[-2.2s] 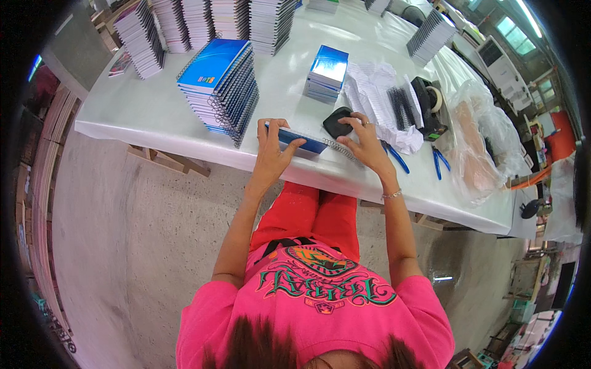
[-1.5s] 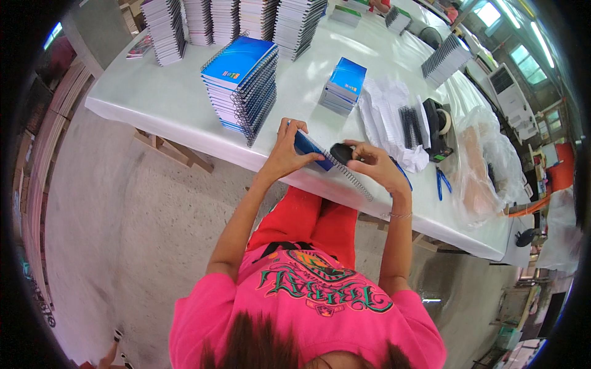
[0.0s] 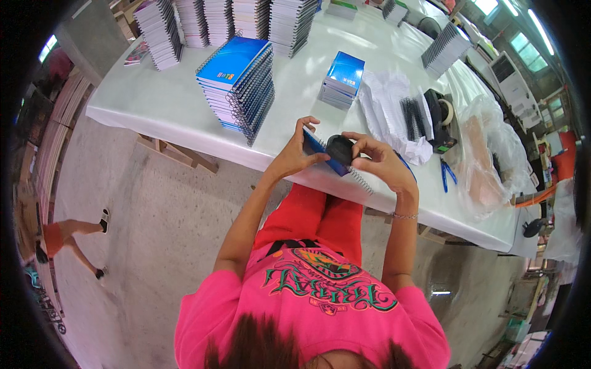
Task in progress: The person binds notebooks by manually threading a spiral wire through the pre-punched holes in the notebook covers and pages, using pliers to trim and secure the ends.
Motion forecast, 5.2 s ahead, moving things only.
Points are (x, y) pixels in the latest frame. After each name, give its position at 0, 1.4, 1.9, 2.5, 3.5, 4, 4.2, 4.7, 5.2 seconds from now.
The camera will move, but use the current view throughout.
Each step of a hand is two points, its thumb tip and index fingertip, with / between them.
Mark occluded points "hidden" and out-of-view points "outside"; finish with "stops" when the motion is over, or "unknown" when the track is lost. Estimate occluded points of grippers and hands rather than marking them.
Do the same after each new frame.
blue notebook: (321, 150) (339, 145) (337, 145) (342, 146) (342, 146) (339, 147) (331, 131) (228, 26) (231, 63)
black rounded pad: (340, 149) (358, 132) stops
blue-handled pliers: (403, 162) (399, 168) (354, 166) (329, 167) (325, 167) (339, 177) (364, 166) (402, 167) (403, 164)
black spiral wire: (351, 172) (349, 137) (340, 134) (342, 136) (341, 137) (340, 137) (332, 116) (245, 15) (250, 64)
left hand: (329, 161)/(315, 120) (323, 136)/(320, 131) (322, 139)/(319, 132) (322, 144)/(322, 135) (318, 148)/(322, 137) (319, 148)/(324, 137) (311, 133)/(313, 121) outside (264, 35)/(274, 45)
right hand: (352, 155)/(355, 149) (393, 175)/(411, 167) (342, 179)/(361, 160) (321, 181)/(339, 155) (319, 183)/(335, 157) (347, 168)/(318, 175) (364, 177)/(362, 162) (404, 176)/(410, 165) (402, 163)/(403, 158)

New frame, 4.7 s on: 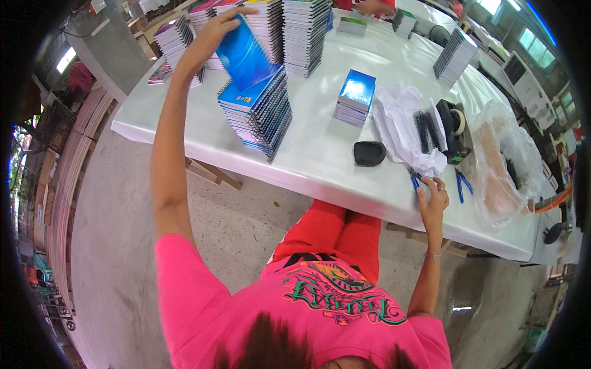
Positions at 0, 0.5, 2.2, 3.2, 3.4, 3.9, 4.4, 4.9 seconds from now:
blue notebook: (243, 54) (249, 87) stops
blue notebook: (358, 88) (358, 88) (349, 134) (327, 158) (328, 158) (323, 156) (322, 155) (330, 158)
black spiral wire: (258, 42) (267, 88) stops
black spiral wire: hidden hidden (428, 121) (419, 120) (384, 155) (381, 170) stops
left hand: (239, 19)/(255, 14) (277, 60)/(288, 69) (335, 131)/(337, 121) (357, 163)/(337, 150) (355, 162)/(337, 152) (349, 162)/(334, 150) (350, 162)/(335, 151) (354, 164)/(338, 152)
right hand: (419, 190)/(425, 179) (417, 178)/(418, 172) (414, 123)/(420, 119) (414, 134)/(412, 121) (378, 158)/(374, 148) (360, 164)/(358, 159) (362, 161)/(358, 157) (360, 167)/(360, 162)

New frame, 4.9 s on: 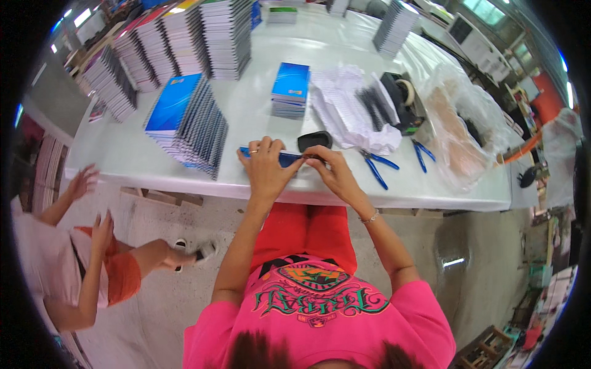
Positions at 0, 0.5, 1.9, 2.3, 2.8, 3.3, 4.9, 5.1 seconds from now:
left hand: (300, 159)/(281, 151) (307, 160)/(282, 150) (299, 155)/(283, 146) (295, 156)/(285, 145) (284, 156)/(278, 139) (234, 164)/(172, 165) (279, 159)/(275, 150) (281, 159)/(276, 153)
right hand: (307, 162)/(306, 157) (311, 157)/(308, 152) (301, 155)/(303, 146) (301, 149)/(302, 148) (297, 155)/(299, 149) (295, 156)/(297, 150) stops

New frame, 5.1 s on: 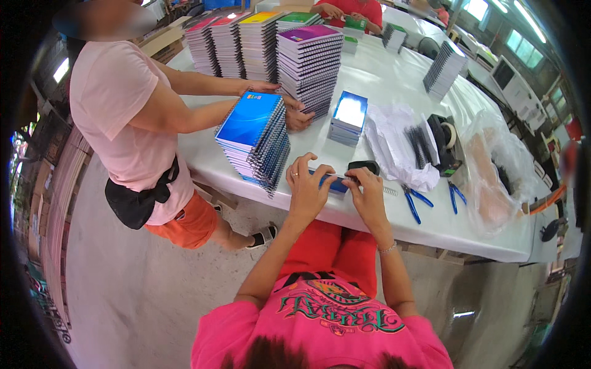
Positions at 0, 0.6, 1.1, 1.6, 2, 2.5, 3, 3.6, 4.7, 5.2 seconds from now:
black rounded pad: (364, 169) (364, 169) (364, 172) (358, 182) (355, 177) (361, 176) (371, 170) (375, 169) (375, 169) (366, 177)
black spiral wire: (374, 186) (375, 192) (355, 186) (357, 197) (360, 195) (359, 195) (363, 184) (373, 183) (372, 183) (362, 196)
left hand: (334, 179)/(331, 173) (329, 182)/(331, 174) (330, 179)/(325, 163) (337, 186)/(320, 157) (339, 185)/(322, 157) (341, 185)/(326, 157) (339, 179)/(325, 157) (340, 182)/(331, 172) (337, 181)/(331, 170) (329, 182)/(321, 156)
right hand: (346, 182)/(349, 176) (341, 183)/(342, 178) (358, 187)/(368, 174) (370, 182)/(370, 184) (358, 186)/(365, 185) (360, 186)/(364, 186) (364, 176)/(371, 173) (349, 179)/(347, 176) (348, 179)/(346, 174) (362, 188)/(371, 170)

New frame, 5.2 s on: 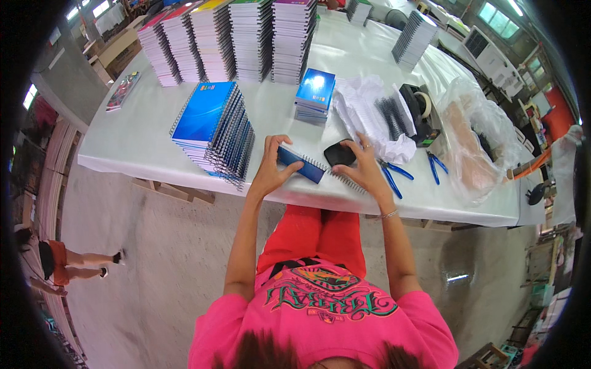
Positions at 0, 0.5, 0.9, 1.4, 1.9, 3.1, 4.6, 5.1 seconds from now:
blue notebook: (300, 164) (303, 163) (306, 160) (305, 160) (305, 161) (314, 162) stops
black rounded pad: (339, 155) (331, 164) (333, 155) (328, 149) (318, 150) (335, 145) stops
black spiral wire: (336, 175) (335, 179) (336, 173) (333, 170) (332, 169) (338, 165) (344, 156) (340, 155)
left hand: (300, 165)/(289, 139) (308, 166)/(286, 130) (308, 163)/(290, 132) (305, 161)/(289, 136) (303, 158)/(290, 137) (301, 153)/(296, 142) (305, 162)/(304, 157) (301, 161)/(297, 153)
right hand: (336, 166)/(344, 147) (346, 153)/(348, 163) (335, 150)/(332, 159) (332, 141)/(329, 152) (332, 137)/(323, 146) (327, 150)/(335, 144) (314, 159)/(315, 153) (311, 158)/(311, 152)

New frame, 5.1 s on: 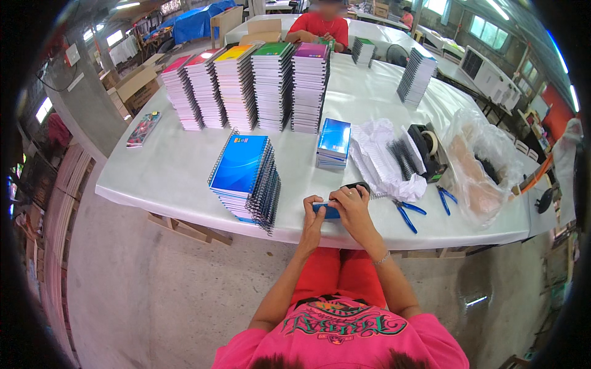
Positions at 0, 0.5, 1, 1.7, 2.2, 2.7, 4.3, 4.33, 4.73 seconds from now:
black spiral wire: (358, 199) (358, 198) (355, 199) (346, 201) (346, 197) (338, 198) (347, 201) stops

